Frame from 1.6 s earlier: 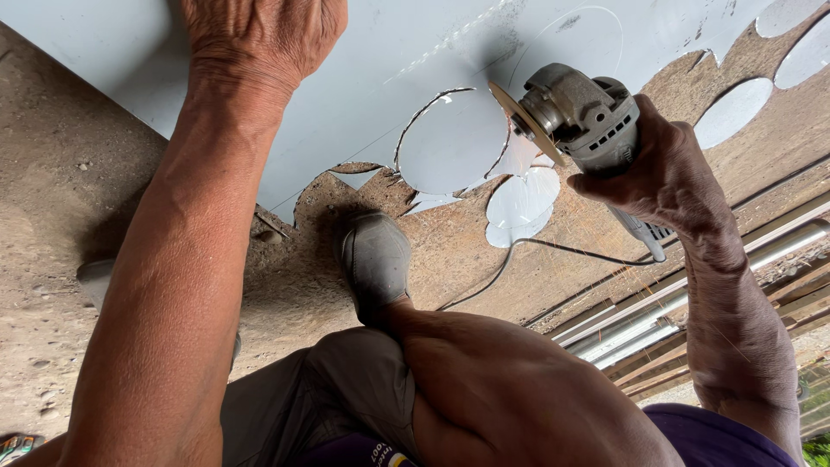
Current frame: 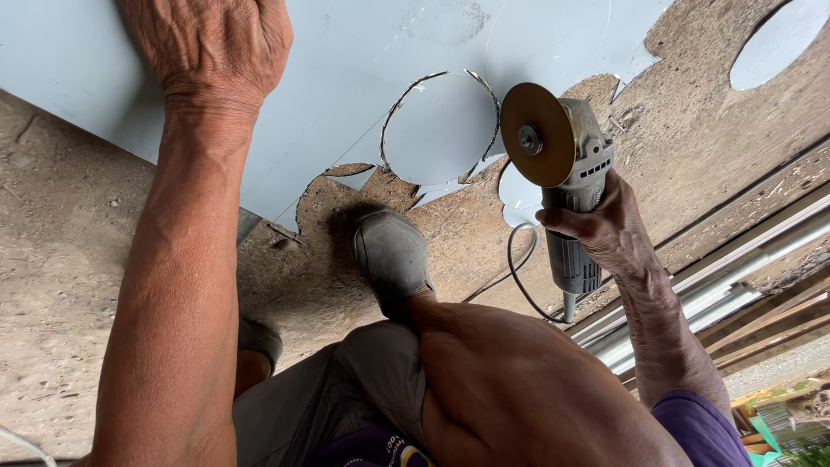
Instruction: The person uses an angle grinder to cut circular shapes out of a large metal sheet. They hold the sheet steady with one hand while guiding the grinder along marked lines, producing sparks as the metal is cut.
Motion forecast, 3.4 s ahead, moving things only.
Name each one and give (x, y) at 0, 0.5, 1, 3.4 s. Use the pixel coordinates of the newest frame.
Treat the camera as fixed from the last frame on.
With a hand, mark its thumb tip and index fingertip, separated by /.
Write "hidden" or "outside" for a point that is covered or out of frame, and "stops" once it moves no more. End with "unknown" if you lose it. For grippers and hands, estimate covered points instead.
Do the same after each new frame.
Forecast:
angle grinder: (568, 182) (557, 186) (659, 191) outside
right hand: (539, 218)/(542, 213) (520, 227)/(540, 197) (605, 219)/(626, 175) outside

